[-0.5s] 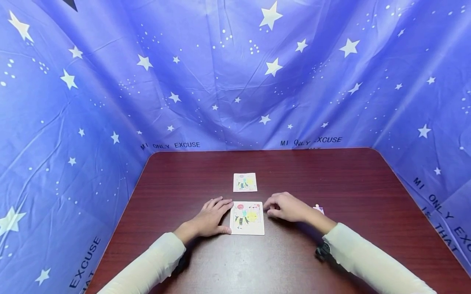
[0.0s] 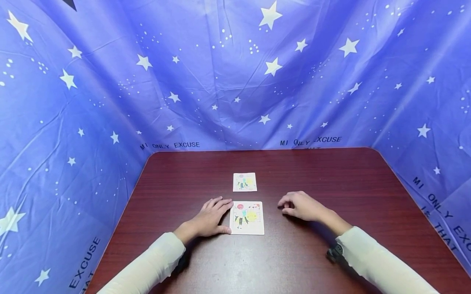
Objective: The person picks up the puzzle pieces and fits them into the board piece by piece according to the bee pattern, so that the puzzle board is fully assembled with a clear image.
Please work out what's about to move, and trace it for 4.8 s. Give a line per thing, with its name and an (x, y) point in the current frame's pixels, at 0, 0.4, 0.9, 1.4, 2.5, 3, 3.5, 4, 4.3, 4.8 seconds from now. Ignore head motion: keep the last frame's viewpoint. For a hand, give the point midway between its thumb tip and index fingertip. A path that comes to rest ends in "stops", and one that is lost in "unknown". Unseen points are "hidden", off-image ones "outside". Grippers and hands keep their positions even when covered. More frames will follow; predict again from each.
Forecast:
pink jigsaw edge piece with yellow and black marks: hidden hidden (301, 209) (301, 209) (299, 208) (293, 207) (282, 208) (271, 210) (265, 212) (258, 216)
right hand: (284, 210) (297, 207) (306, 208) (307, 211) (306, 209) (298, 206) (287, 205) (277, 207) (270, 209) (262, 214)

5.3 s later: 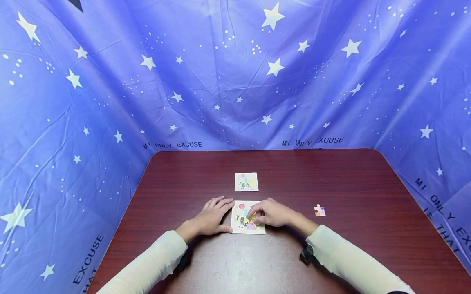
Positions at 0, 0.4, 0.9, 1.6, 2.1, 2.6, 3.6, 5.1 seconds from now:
right hand: (254, 223) (251, 223) (249, 224) (248, 224) (249, 225) (250, 227) (267, 217) (317, 205)

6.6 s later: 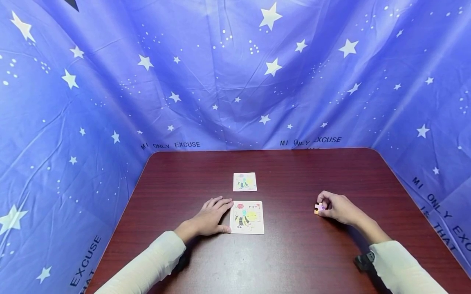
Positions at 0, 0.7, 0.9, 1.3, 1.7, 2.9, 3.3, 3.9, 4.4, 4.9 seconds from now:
pink jigsaw corner piece with orange patch: (320, 209) (320, 209) (319, 209) (319, 208) (319, 208) (307, 204) (296, 204) (282, 207) (271, 211) (262, 218)
right hand: (324, 211) (324, 210) (324, 210) (324, 208) (323, 208) (312, 201) (300, 202) (285, 204) (273, 208) (264, 215)

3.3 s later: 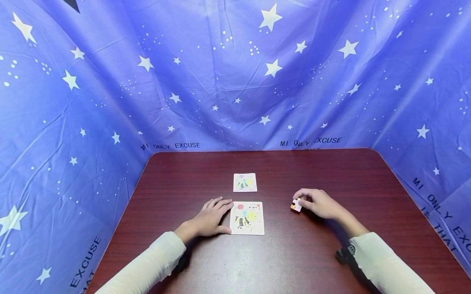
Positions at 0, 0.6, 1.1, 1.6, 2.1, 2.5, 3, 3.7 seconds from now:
pink jigsaw corner piece with orange patch: (297, 205) (282, 207) (271, 211) (262, 218) (258, 225) stops
right hand: (301, 202) (285, 204) (273, 209) (264, 215) (260, 222) (259, 223) (257, 224) (258, 227)

